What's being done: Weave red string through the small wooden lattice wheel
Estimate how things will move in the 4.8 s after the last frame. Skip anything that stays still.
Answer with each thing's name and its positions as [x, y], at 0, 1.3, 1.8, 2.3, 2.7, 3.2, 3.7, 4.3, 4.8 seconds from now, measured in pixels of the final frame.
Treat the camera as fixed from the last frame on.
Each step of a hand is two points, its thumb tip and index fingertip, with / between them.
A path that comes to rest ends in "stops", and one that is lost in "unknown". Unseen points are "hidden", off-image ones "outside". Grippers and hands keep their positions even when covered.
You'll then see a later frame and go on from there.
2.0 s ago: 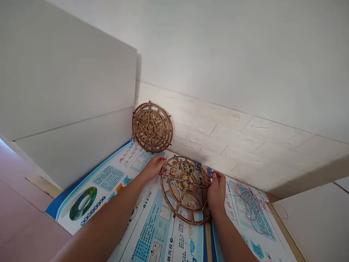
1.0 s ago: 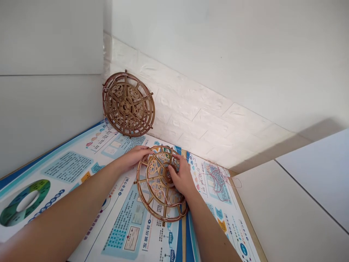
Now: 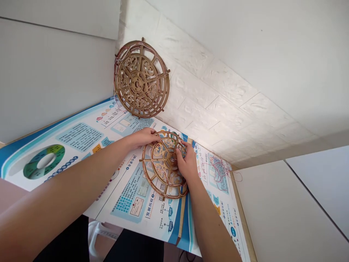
right hand: [178, 149]/[180, 142] [152, 171]/[150, 165] [163, 162]/[162, 153] [152, 172]/[151, 158] [151, 173]/[150, 159] [151, 174]/[151, 158] [147, 169]/[149, 158] [148, 167]/[149, 159] [150, 167]/[149, 159]

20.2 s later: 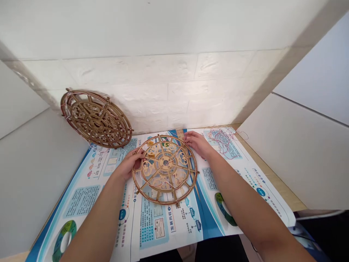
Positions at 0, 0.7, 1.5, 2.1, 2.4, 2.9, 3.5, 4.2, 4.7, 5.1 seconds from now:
right hand: [185, 139]/[185, 135] [189, 146]/[182, 139] [186, 143]/[183, 138] [185, 143]/[182, 139] [185, 143]/[182, 139] [182, 147]/[180, 139] [181, 149]/[179, 140] stops

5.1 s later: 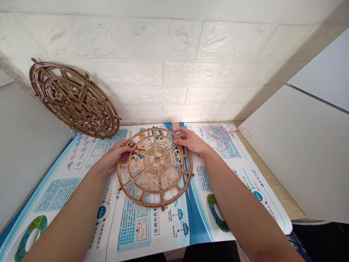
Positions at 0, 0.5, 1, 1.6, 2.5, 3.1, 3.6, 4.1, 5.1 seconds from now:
small wooden lattice wheel: [155, 164] [155, 166] [157, 165] [151, 160] [149, 156] [152, 157] [152, 160] [151, 162] [151, 163]
left hand: [137, 151]/[130, 147] [136, 149]/[130, 147] [136, 151]/[131, 147] [131, 149]/[127, 143] [128, 148]/[128, 140] [132, 148]/[130, 142] [131, 149]/[131, 142] [130, 149]/[130, 142] [130, 146]/[131, 141]
right hand: [172, 142]/[172, 134] [172, 142]/[171, 133] [172, 142]/[171, 132] [176, 136]/[174, 130] [173, 157]/[164, 132] [176, 137]/[173, 127] [177, 135]/[177, 132] [177, 137]/[179, 134] [177, 139]/[179, 136]

